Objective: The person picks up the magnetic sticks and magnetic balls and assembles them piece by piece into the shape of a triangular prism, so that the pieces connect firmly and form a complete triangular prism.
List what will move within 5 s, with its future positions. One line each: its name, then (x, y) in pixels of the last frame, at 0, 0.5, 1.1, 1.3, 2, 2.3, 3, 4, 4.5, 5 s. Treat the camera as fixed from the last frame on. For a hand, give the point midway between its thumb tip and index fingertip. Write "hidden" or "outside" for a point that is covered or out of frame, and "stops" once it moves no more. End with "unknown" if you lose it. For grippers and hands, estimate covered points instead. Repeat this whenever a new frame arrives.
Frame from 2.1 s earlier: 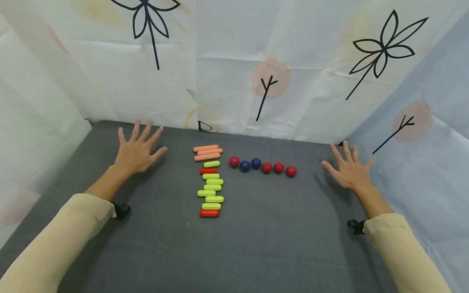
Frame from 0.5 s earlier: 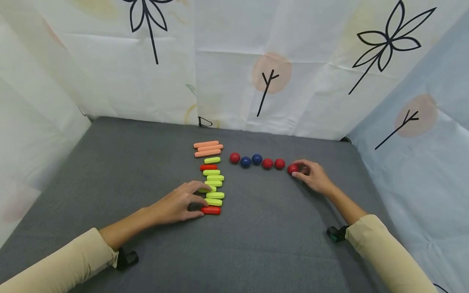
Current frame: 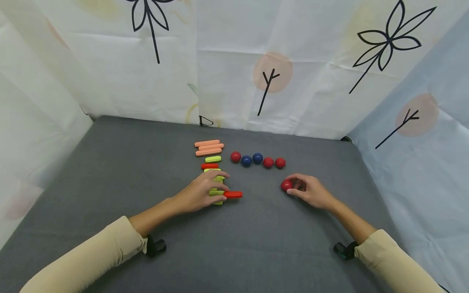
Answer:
short red magnetic stick: (233, 195) (252, 187) (254, 188) (256, 186) (259, 183) (259, 183) (259, 185) (274, 190) stops
red magnetic ball: (287, 186) (270, 189) (268, 189) (270, 187) (273, 186) (272, 185) (272, 191) (277, 205) stops
red magnetic ball: (236, 157) (236, 157) (236, 157) (236, 157) (235, 161) (238, 175) (246, 179) (271, 177) stops
short lime magnetic stick: (217, 203) (217, 203) (217, 203) (217, 203) (217, 203) (217, 203) (217, 203) (217, 203) (218, 202) (245, 198)
left hand: (226, 198) (246, 189) (242, 178) (237, 164) (233, 162) (235, 176) (244, 181) (205, 205) (210, 207) (237, 203)
right hand: (286, 188) (268, 190) (266, 190) (268, 189) (271, 186) (271, 187) (270, 188) (276, 208) stops

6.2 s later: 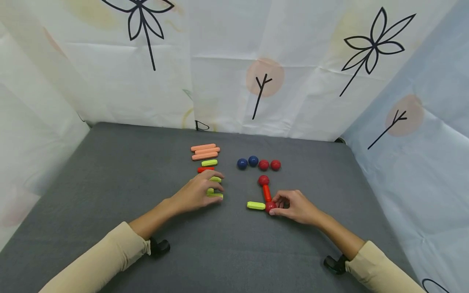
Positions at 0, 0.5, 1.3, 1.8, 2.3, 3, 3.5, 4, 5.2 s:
short lime magnetic stick: (215, 195) (215, 196) (245, 185) (254, 185) stops
blue magnetic ball: (242, 164) (242, 164) (242, 164) (242, 164) (242, 164) (242, 164) (242, 164) (243, 164) (241, 205)
left hand: (221, 199) (209, 201) (241, 190) (249, 189) (231, 185) (224, 169) (237, 165) (243, 165) (241, 206)
right hand: (270, 210) (270, 211) (270, 210) (270, 210) (271, 211) (270, 210) (270, 210) (270, 210) (266, 193)

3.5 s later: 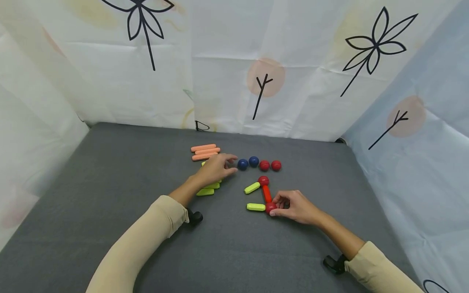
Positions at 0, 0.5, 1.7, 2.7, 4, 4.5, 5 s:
blue magnetic ball: (243, 164) (243, 165) (241, 206) stops
short lime magnetic stick: (205, 192) (205, 192) (205, 192) (205, 192) (205, 192) (211, 181) (247, 172)
left hand: (237, 165) (244, 166) (241, 207) (244, 206) (203, 195) (211, 184) (248, 175)
right hand: (271, 211) (271, 211) (266, 194) (254, 180) (270, 200) stops

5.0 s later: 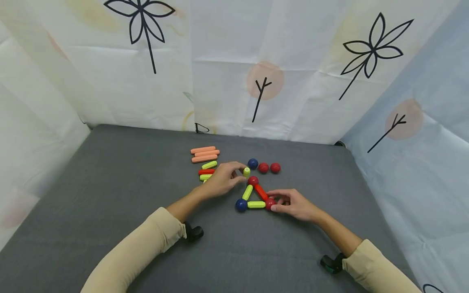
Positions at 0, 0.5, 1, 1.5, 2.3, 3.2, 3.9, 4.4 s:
short lime magnetic stick: (209, 188) (209, 188) (209, 188) (208, 190) (240, 196) (243, 201) stops
red magnetic ball: (275, 168) (275, 168) (275, 168) (275, 168) (275, 168) (275, 168) (272, 158) (258, 165)
left hand: (247, 177) (254, 176) (220, 179) (207, 194) (240, 201) (241, 206) stops
right hand: (269, 202) (268, 202) (268, 202) (268, 202) (268, 202) (276, 167) (270, 160) (255, 167)

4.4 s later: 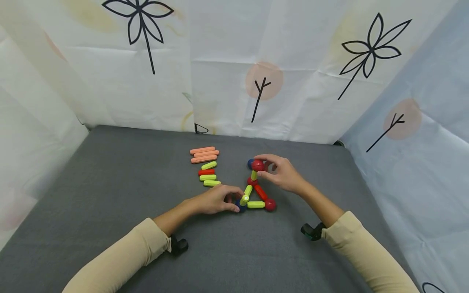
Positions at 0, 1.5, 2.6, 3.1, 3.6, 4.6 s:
red magnetic ball: hidden (269, 153) (245, 194) stops
left hand: (241, 206) (241, 206) (240, 206) (238, 206) (216, 176) (202, 158)
right hand: (255, 167) (266, 154) (246, 196) (267, 201) stops

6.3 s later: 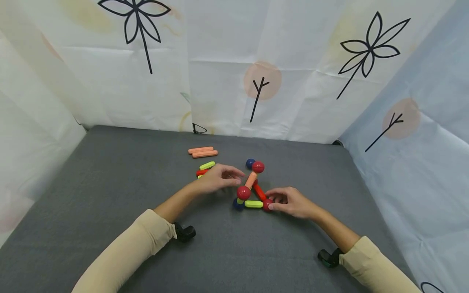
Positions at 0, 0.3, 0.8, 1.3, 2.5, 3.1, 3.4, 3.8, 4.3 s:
red magnetic ball: (267, 205) (267, 205) (267, 205) (267, 205) (267, 205) (255, 212) (252, 210) stops
short lime magnetic stick: (254, 204) (254, 204) (254, 204) (254, 204) (254, 204) (244, 201) stops
blue magnetic ball: (238, 205) (238, 205) (238, 205) (238, 205) (238, 204) (232, 192) (236, 186) stops
short lime magnetic stick: (240, 201) (240, 201) (240, 201) (240, 201) (240, 201) (234, 188) (238, 180) stops
red magnetic ball: (258, 167) (258, 167) (258, 167) (258, 167) (258, 167) (264, 170) (271, 172) stops
red magnetic ball: (243, 193) (243, 193) (243, 193) (243, 193) (243, 193) (235, 179) (240, 171) stops
short lime magnetic stick: (211, 184) (211, 184) (211, 186) (236, 173) (251, 178) (250, 174) (256, 171) stops
left hand: (240, 180) (216, 175) (212, 187) (234, 171) (238, 195) (235, 189) (237, 183) (224, 176) (210, 179)
right hand: (267, 202) (266, 202) (266, 203) (266, 202) (266, 207) (264, 197) (262, 187) stops

